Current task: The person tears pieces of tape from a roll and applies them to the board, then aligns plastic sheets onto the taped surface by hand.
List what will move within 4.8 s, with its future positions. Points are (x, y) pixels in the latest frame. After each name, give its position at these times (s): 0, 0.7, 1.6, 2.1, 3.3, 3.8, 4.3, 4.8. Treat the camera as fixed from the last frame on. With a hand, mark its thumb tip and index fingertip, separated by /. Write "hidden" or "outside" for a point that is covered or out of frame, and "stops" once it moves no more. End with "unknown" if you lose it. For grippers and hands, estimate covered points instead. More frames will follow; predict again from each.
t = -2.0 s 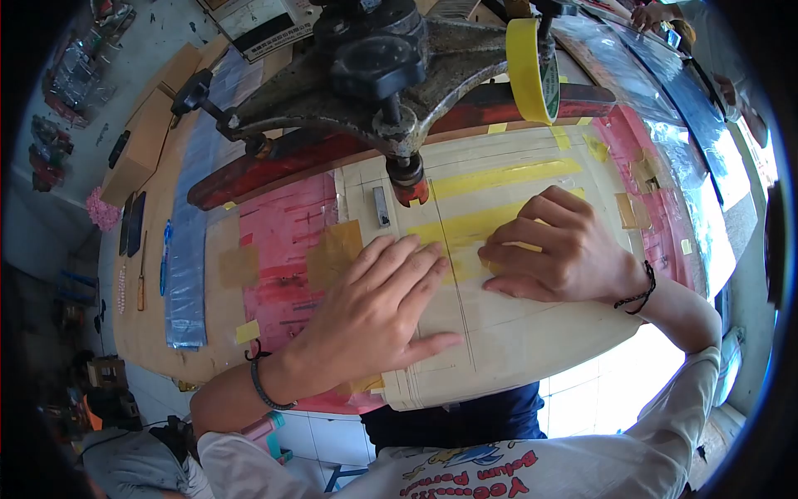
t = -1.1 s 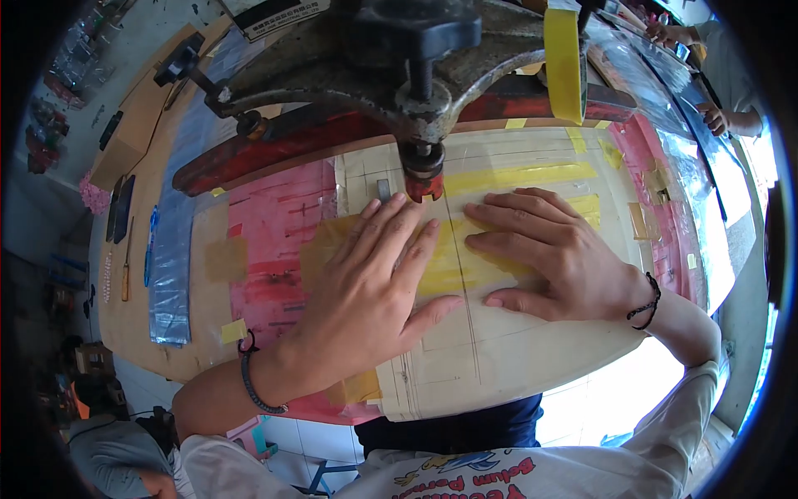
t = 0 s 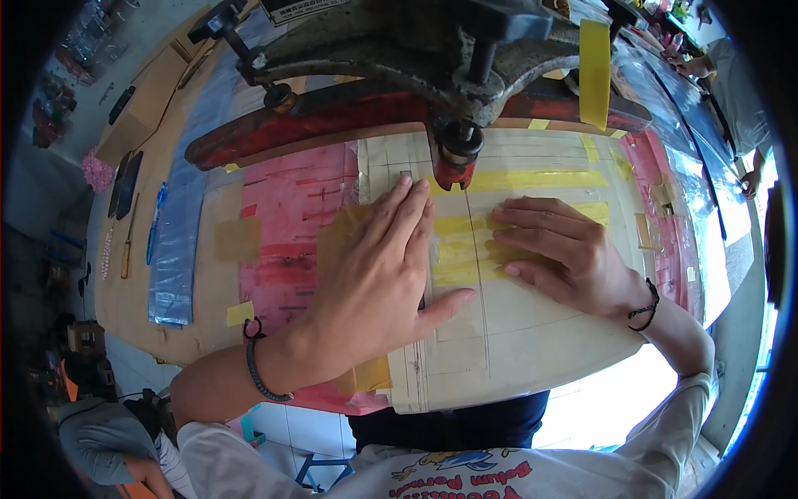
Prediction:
left hand: (460, 295)/(423, 204) (442, 297)/(428, 198) (451, 321)/(428, 197) unknown
right hand: (513, 271)/(504, 239) (512, 282)/(503, 254) (513, 284)/(500, 256) unknown

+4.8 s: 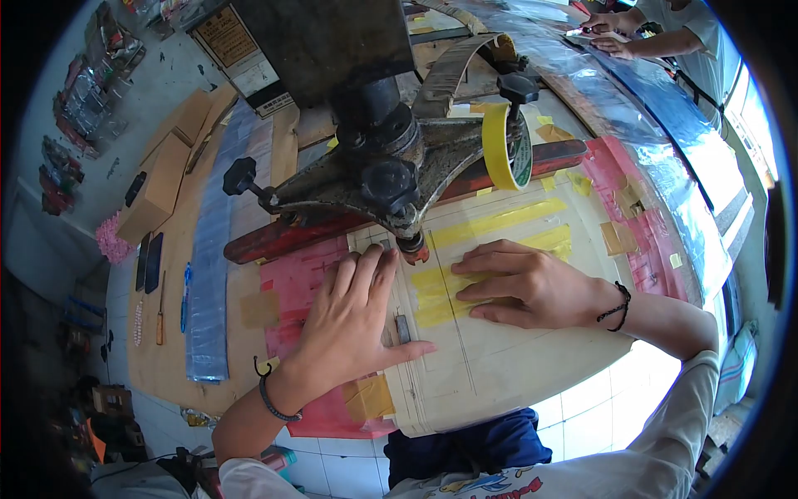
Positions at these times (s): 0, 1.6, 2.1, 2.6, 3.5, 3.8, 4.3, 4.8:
left hand: (428, 350)/(387, 255) (437, 351)/(411, 330) (438, 352)/(412, 328) (439, 351)/(413, 328) (420, 320)/(404, 268) (420, 322)/(402, 268) (419, 316)/(398, 256) (430, 349)/(443, 321)
right hand: (483, 315)/(469, 298) (483, 318)/(469, 299) (483, 319)/(469, 299) (483, 318)/(471, 299) (483, 315)/(467, 299) (486, 313)/(463, 290) (477, 321)/(451, 270) (489, 287)/(485, 256)

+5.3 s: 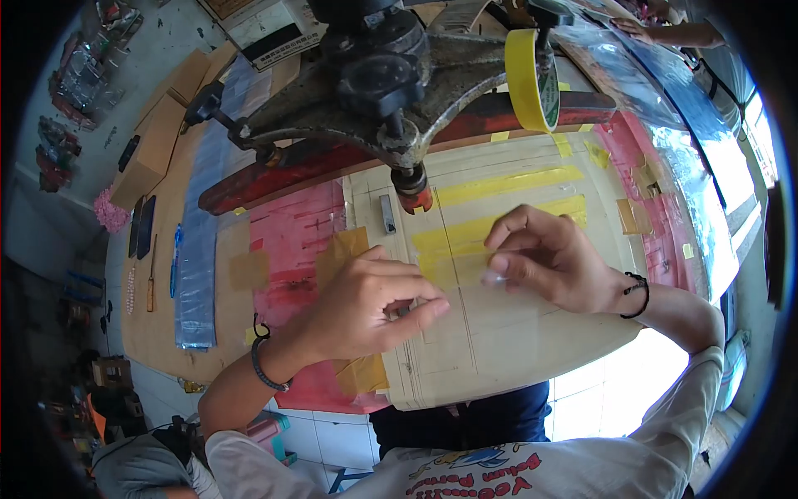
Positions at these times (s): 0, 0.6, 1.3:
clear plastic sheet: (486, 314) (471, 312) (469, 315)
left hand: (441, 318)/(426, 310) (418, 286)/(415, 290) (422, 275)/(413, 282)
right hand: (497, 268)/(490, 247) (534, 205)/(497, 199) (489, 261)/(483, 232)

